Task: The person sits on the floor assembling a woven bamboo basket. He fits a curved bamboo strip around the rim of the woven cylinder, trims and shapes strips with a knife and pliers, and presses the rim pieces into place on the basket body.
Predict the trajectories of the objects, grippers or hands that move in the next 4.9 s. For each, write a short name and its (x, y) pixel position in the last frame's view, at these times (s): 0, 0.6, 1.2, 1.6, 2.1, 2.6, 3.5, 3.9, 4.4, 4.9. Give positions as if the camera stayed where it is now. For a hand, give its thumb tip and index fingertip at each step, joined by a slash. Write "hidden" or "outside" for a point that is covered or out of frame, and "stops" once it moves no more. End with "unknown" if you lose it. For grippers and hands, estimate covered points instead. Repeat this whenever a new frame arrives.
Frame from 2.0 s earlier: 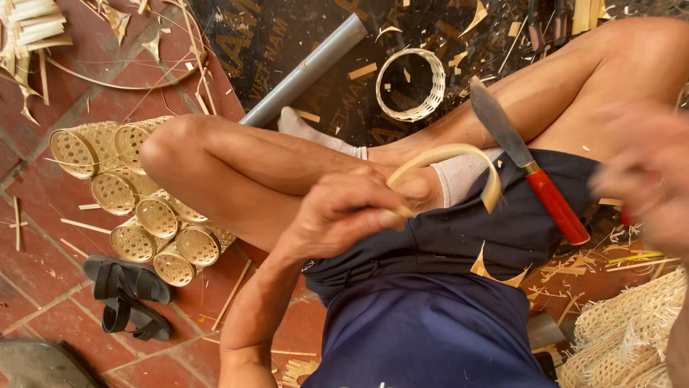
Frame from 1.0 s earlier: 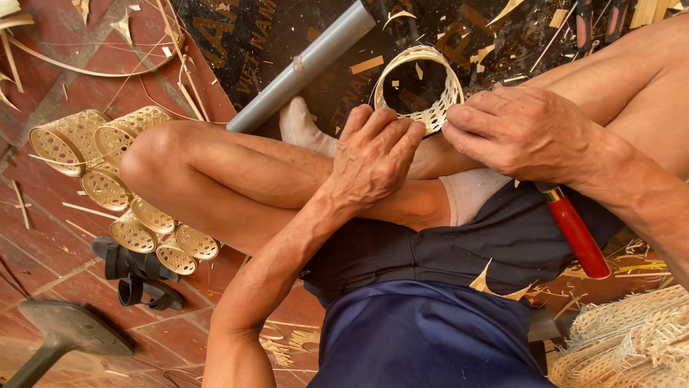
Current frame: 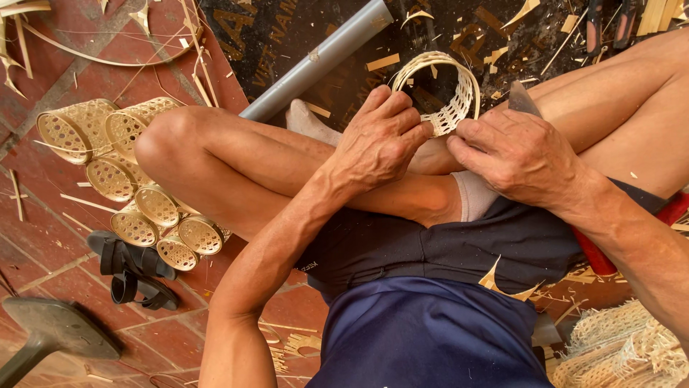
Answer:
woven bamboo basket cylinder: (436, 94) (434, 93) (434, 89) (433, 94) (428, 138) (434, 169) (428, 245) (436, 246) (449, 275) (467, 274)
curved bamboo rim strip: (435, 60) (433, 59) (434, 61) (430, 59) (424, 104) (434, 132) (437, 213) (437, 201) (453, 239) (460, 239)
left hand: (419, 141)/(428, 128) (417, 142)/(429, 129) (414, 148)/(425, 130) (414, 145)/(429, 125) (415, 183)/(415, 171) (418, 220)/(429, 203) (409, 238)/(425, 213) (414, 251)/(427, 213) (413, 252)/(431, 227) (440, 270)/(463, 243)
right hand: (470, 157)/(455, 140) (459, 145)/(445, 131) (449, 133)/(443, 121) (464, 130)/(448, 124) (480, 175)/(452, 158) (483, 213)/(459, 197) (473, 238)/(469, 213) (482, 231)/(480, 222) (497, 244)/(485, 222) (507, 251)/(500, 237)

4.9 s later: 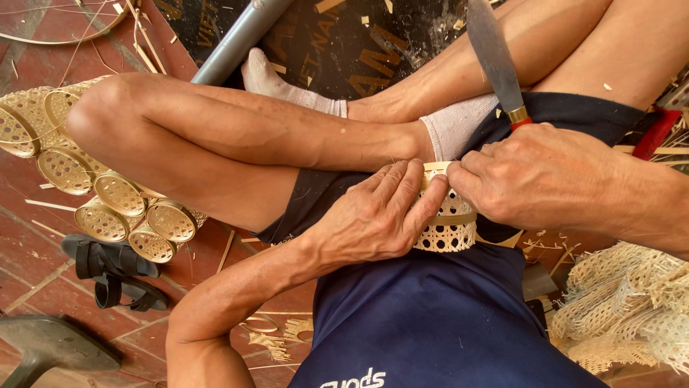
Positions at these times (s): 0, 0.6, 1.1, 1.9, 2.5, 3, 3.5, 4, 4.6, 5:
woven bamboo basket cylinder: (445, 210) (459, 212) (469, 218) (493, 219) (515, 205) (398, 201) (402, 202) (396, 202) (404, 208) (411, 204)
curved bamboo rim strip: (436, 178) (460, 191) (472, 202) (497, 187) (515, 208) (399, 181) (403, 181) (395, 175) (406, 174) (413, 175)
left hand: (417, 211)/(437, 176) (417, 199)/(435, 181) (435, 217)/(456, 186) (456, 196)/(474, 169) (468, 221)/(505, 190) (375, 194)/(389, 170) (372, 199)/(377, 164) (367, 191)/(368, 175) (385, 188)/(391, 163) (385, 184)/(389, 168)
right hand: (487, 186)/(479, 172) (504, 185)/(494, 158) (526, 208)/(525, 195) (542, 197)/(537, 178) (568, 214)/(563, 177) (447, 179)/(422, 157) (440, 179)/(438, 167) (438, 163)/(434, 160) (435, 179)/(429, 160) (456, 173)/(450, 162)

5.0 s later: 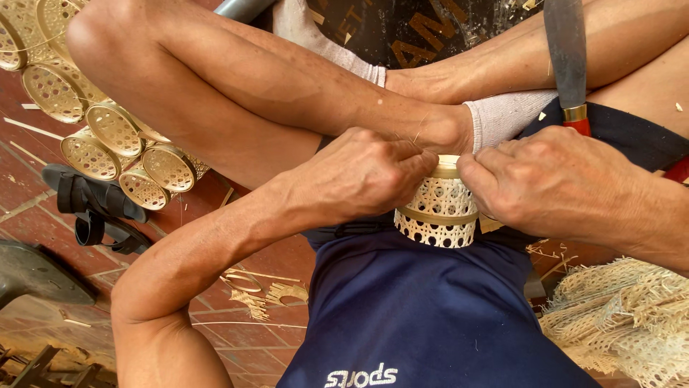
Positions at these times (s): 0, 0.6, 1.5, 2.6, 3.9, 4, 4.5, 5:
woven bamboo basket cylinder: (437, 203) (446, 206) (463, 202) (492, 239) (474, 174) (458, 168) (460, 157) (543, 229)
curved bamboo rim strip: (445, 172) (456, 175) (477, 173) (513, 206) (479, 163) (463, 153) (459, 160) (566, 178)
left hand: (415, 177)/(422, 161) (419, 177)/(444, 155) (431, 182)/(452, 160) (478, 209)/(497, 195) (489, 222)/(460, 104) (474, 208)/(435, 101) (470, 207)/(428, 95) (515, 269)/(519, 152)
right hand: (491, 178)/(487, 165) (493, 186)/(477, 158) (519, 186)/(516, 164) (547, 219)/(554, 218) (516, 211)/(523, 174) (502, 200)/(510, 167) (494, 190)/(504, 160) (548, 286)/(573, 260)

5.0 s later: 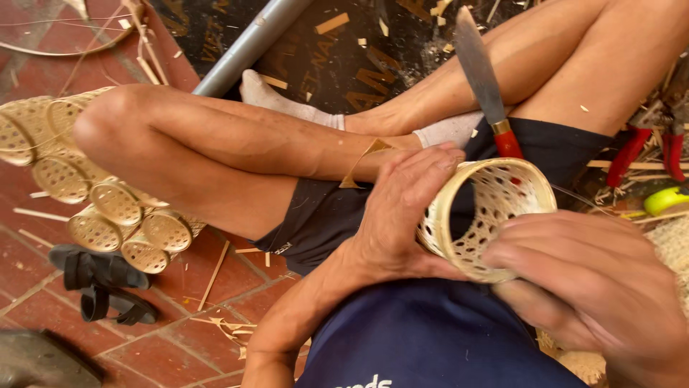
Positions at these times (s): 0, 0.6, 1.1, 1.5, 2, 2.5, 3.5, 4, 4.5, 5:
woven bamboo basket cylinder: (487, 219) (406, 189) (378, 156) (371, 155) (373, 163) (372, 163) (379, 178) (367, 84) (377, 27) (372, 26)
curved bamboo rim strip: (493, 172) (414, 146) (394, 111) hidden hidden hidden hidden hidden hidden hidden
left hand: (481, 262)/(446, 157) (426, 202)/(362, 151) (423, 178)/(340, 118) (378, 151)/(370, 121) (374, 164)/(377, 133) (374, 159)/(377, 126) (367, 157)/(367, 141) (363, 75)/(348, 72) (359, 44)/(351, 10) (324, 30)/(335, 5)
right hand: (503, 268)/(513, 240) (488, 243)/(518, 194) (468, 147)/(477, 112) (411, 125)/(405, 112) (407, 136)/(420, 137) (419, 140)/(418, 131) (402, 143)/(404, 133) (404, 86)/(408, 48) (411, 36)/outside (435, 39)/outside

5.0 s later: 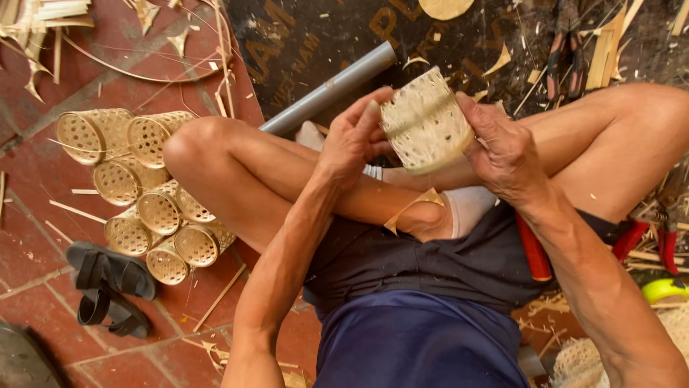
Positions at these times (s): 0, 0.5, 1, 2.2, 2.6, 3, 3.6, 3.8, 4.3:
red-handled knife: (525, 221) (525, 221) (525, 221) (531, 204) hidden hidden hidden hidden hidden
left hand: (378, 109)/(387, 89) (399, 112)/(394, 92) (401, 117)/(398, 114) (431, 81)/(454, 53) (412, 126)/(388, 90) (420, 107)/(416, 79) (402, 94)/(421, 74) (402, 93)/(414, 79) (411, 95)/(408, 102)
right hand: (470, 132)/(464, 96) (449, 102)/(449, 87) (448, 118)/(449, 96) (520, 206)/(550, 169) (610, 74)/(629, 38) (485, 100)/(508, 60) (455, 94)/(444, 86) (453, 95)/(445, 87) (448, 104)/(460, 105)

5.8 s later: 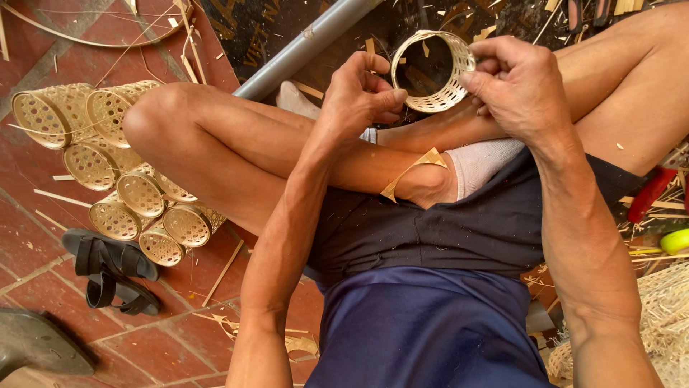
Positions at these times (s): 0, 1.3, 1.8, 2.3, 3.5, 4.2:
left hand: (403, 88)/(388, 66) (393, 55)/(408, 49) (398, 68)/(398, 49) (404, 74)/(394, 50) (355, 62)/(353, 49) (285, 56)/(269, 37)
right hand: (464, 75)/(470, 51) (487, 39)/(473, 34) (460, 52)/(465, 40) (466, 50)/(479, 32) (618, 79)/(625, 71) outside

